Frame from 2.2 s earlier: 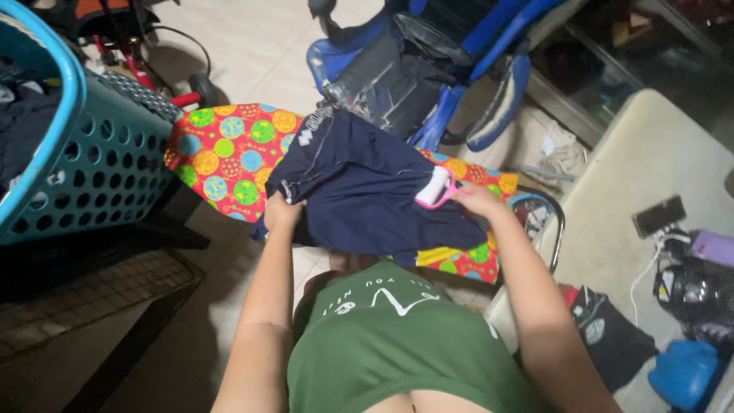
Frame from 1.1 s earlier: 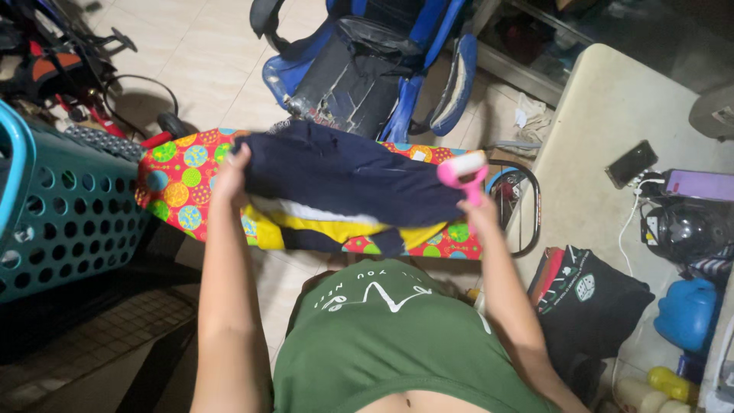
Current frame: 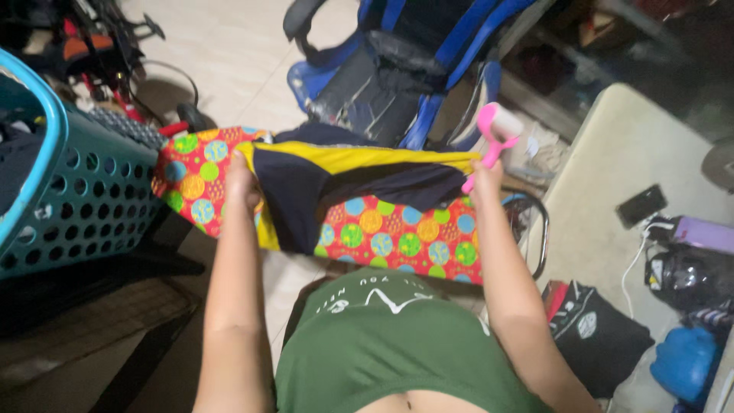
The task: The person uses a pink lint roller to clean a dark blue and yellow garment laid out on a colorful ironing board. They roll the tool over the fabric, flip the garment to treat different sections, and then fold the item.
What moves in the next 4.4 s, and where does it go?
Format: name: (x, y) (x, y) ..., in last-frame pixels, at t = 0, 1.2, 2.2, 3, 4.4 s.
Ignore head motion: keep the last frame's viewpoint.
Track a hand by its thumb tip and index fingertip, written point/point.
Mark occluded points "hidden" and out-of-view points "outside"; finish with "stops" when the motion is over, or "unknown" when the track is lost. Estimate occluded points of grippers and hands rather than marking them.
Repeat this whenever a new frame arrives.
pink lint roller: (498, 131) (438, 215) (502, 129) (469, 239) (344, 212)
dark blue and yellow long-sleeved shirt: (344, 174) (349, 197) (331, 177) (353, 198) (351, 194)
left hand: (237, 152)/(256, 152) (272, 226)/(266, 231) (257, 183)/(257, 180) (267, 232)/(254, 229) (324, 218)/(313, 202)
right hand: (473, 158)/(482, 152) (435, 242)/(441, 234) (476, 157)/(485, 144) (468, 267)/(470, 262) (359, 221)/(358, 217)

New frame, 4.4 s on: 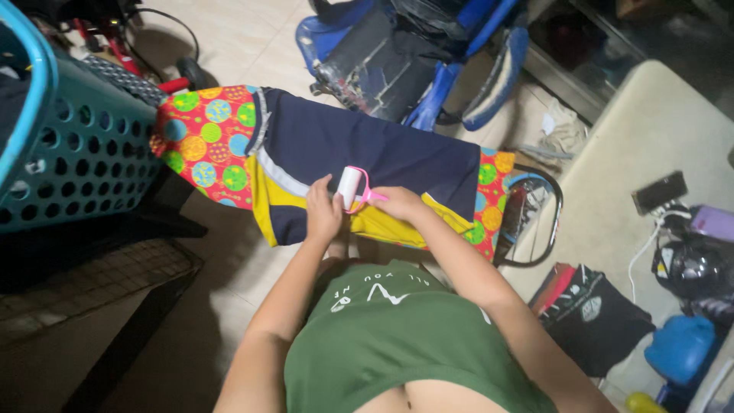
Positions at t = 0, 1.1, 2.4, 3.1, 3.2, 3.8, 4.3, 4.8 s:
pink lint roller: (357, 190) (415, 163) (464, 189) (449, 210) (443, 210) (452, 180) (467, 196) (395, 203)
dark blue and yellow long-sleeved shirt: (361, 164) (361, 164) (361, 164) (368, 179) (372, 173) (408, 142) (334, 160) (336, 161)
left hand: (335, 196)/(324, 178) (371, 219)/(343, 181) (368, 221)/(340, 183) (304, 177)/(295, 183) (319, 170)/(315, 176) (399, 126)/(440, 127) (237, 174)/(244, 134) (291, 181)/(279, 182)
right hand: (373, 201)/(370, 196) (426, 178)/(422, 175) (476, 198)/(477, 206) (454, 244)/(454, 232) (448, 246)/(446, 231) (428, 214)/(424, 184) (481, 224)/(466, 209) (413, 223)/(417, 208)

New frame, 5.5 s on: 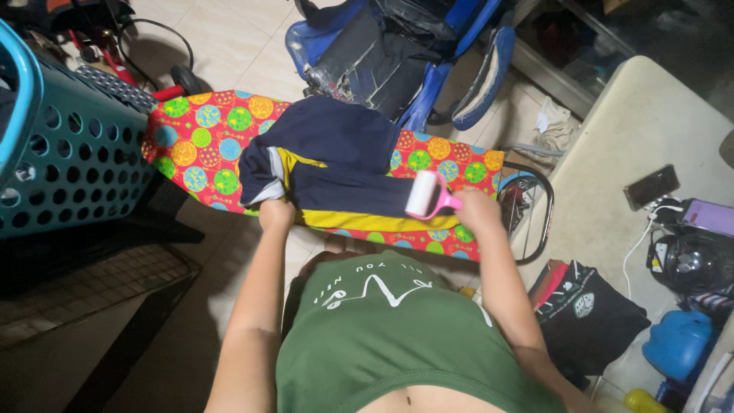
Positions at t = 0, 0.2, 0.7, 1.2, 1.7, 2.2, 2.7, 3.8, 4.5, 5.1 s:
pink lint roller: (429, 196) (467, 191) (322, 205) (455, 208) (541, 221) (537, 228) stops
dark blue and yellow long-sleeved shirt: (333, 170) (333, 168) (333, 161) (335, 161) (335, 163) (367, 170) (390, 193) (365, 255) (339, 195) (313, 162)
left hand: (287, 198)/(281, 200) (288, 200)/(281, 203) (294, 194)/(277, 202) (297, 193)/(281, 200) (300, 194)/(285, 196) (374, 207)/(371, 211) (366, 257)/(339, 219) (264, 268)/(263, 253) (176, 135)/(182, 130) (312, 159)/(300, 131)
right hand: (461, 209)/(455, 201) (479, 208)/(483, 201) (335, 208)/(346, 207) (471, 213)/(482, 217) (543, 233)/(541, 246) (469, 245)/(483, 213) (391, 283)/(380, 267) (501, 275)/(496, 255) (487, 189)/(491, 179) (444, 183)/(461, 170)

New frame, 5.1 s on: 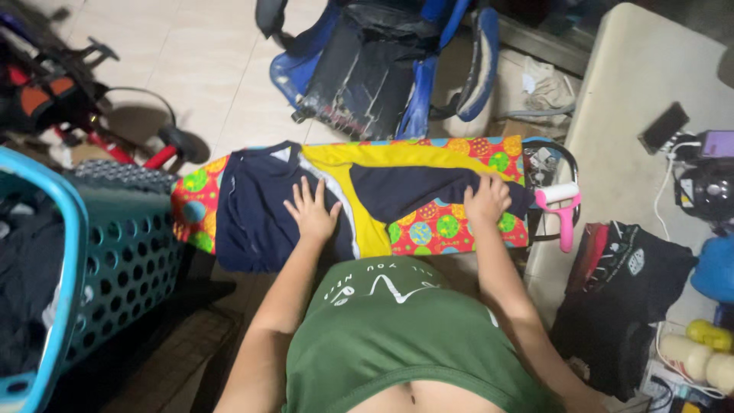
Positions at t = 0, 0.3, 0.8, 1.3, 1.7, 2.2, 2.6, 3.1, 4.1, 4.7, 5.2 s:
pink lint roller: (560, 203) (560, 203) (560, 203) (575, 213) (437, 211) (343, 171) (341, 135) (407, 197) (414, 176) (543, 193) (436, 198)
left hand: (337, 205)/(319, 181) (339, 209)/(322, 181) (361, 217)/(345, 194) (372, 221)/(348, 199) (376, 233)/(339, 202) (380, 234)/(332, 207) (379, 233)/(332, 208) (381, 235)/(350, 200) (387, 241)/(350, 203) (386, 239)/(348, 202) (381, 238)/(350, 200)
right hand: (468, 191)/(481, 175) (503, 215)/(508, 196) (532, 208)/(539, 190) (576, 235)/(599, 220) (459, 238)/(455, 213) (354, 184)/(351, 175) (366, 161)/(367, 146) (431, 202)/(431, 196) (436, 183)/(438, 174) (562, 199)/(568, 199) (461, 206)/(461, 198)

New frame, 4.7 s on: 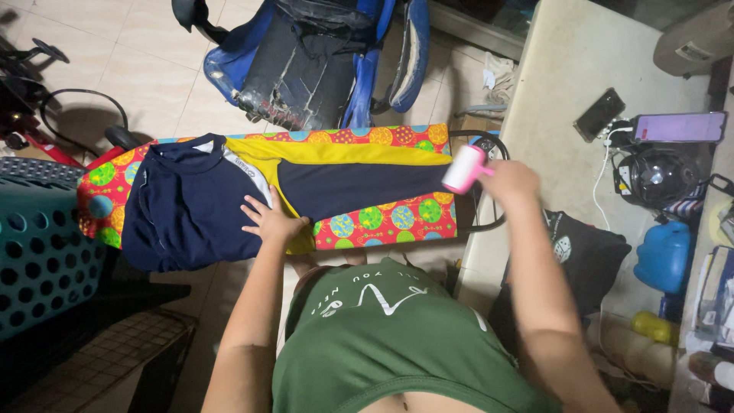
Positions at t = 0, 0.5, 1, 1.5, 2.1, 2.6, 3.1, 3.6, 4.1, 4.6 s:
pink lint roller: (467, 170) (362, 179) (441, 189) (325, 215) (347, 183) (372, 188) (369, 180) (401, 192) (282, 181) (294, 184)
dark blue and yellow long-sleeved shirt: (255, 195) (255, 195) (249, 196) (272, 205) (302, 192) (310, 192) (307, 185) (315, 182) stops
left hand: (310, 222)/(269, 185) (304, 221)/(270, 183) (297, 209)/(274, 163) (304, 168)/(295, 164) (248, 100)/(237, 93) (222, 160)/(192, 141) (202, 213)/(187, 218) (223, 248)/(207, 256) (257, 221)/(220, 203) (259, 222)/(206, 199)
right hand: (475, 173)/(485, 173) (380, 185)/(383, 177) (453, 214)/(464, 210) (328, 237)/(332, 235) (368, 194)/(381, 185) (380, 210)/(389, 203) (393, 199)/(391, 184) (429, 201)/(424, 192) (311, 192)/(310, 175) (323, 187)/(320, 177)

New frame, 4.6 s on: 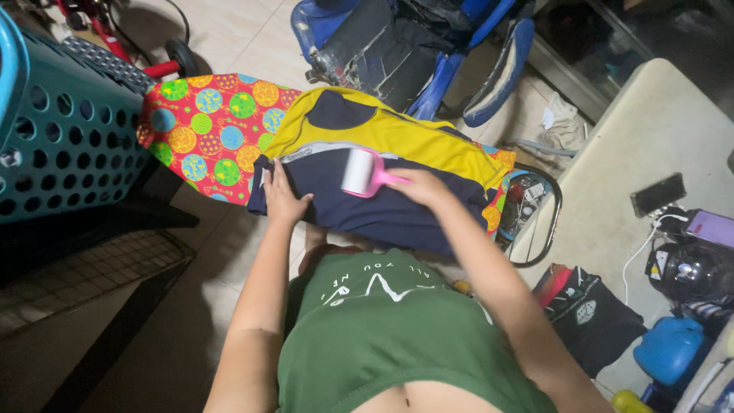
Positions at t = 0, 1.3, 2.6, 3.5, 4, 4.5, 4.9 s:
pink lint roller: (365, 173) (470, 179) (448, 96) (281, 139) (395, 180) (320, 156) (438, 202)
dark blue and yellow long-sleeved shirt: (373, 174) (373, 174) (364, 163) (358, 166) stops
left hand: (312, 197)/(272, 158) (306, 193)/(279, 163) (270, 103)/(254, 95) (263, 170)/(249, 164) (259, 172)/(245, 160) (296, 171)/(284, 156) (309, 174)/(285, 154)
right hand: (389, 185)/(388, 174) (495, 189)/(497, 186) (460, 129)/(467, 122) (296, 154)/(309, 155) (419, 189)/(421, 194) (341, 170)/(345, 173) (462, 214)/(468, 224)

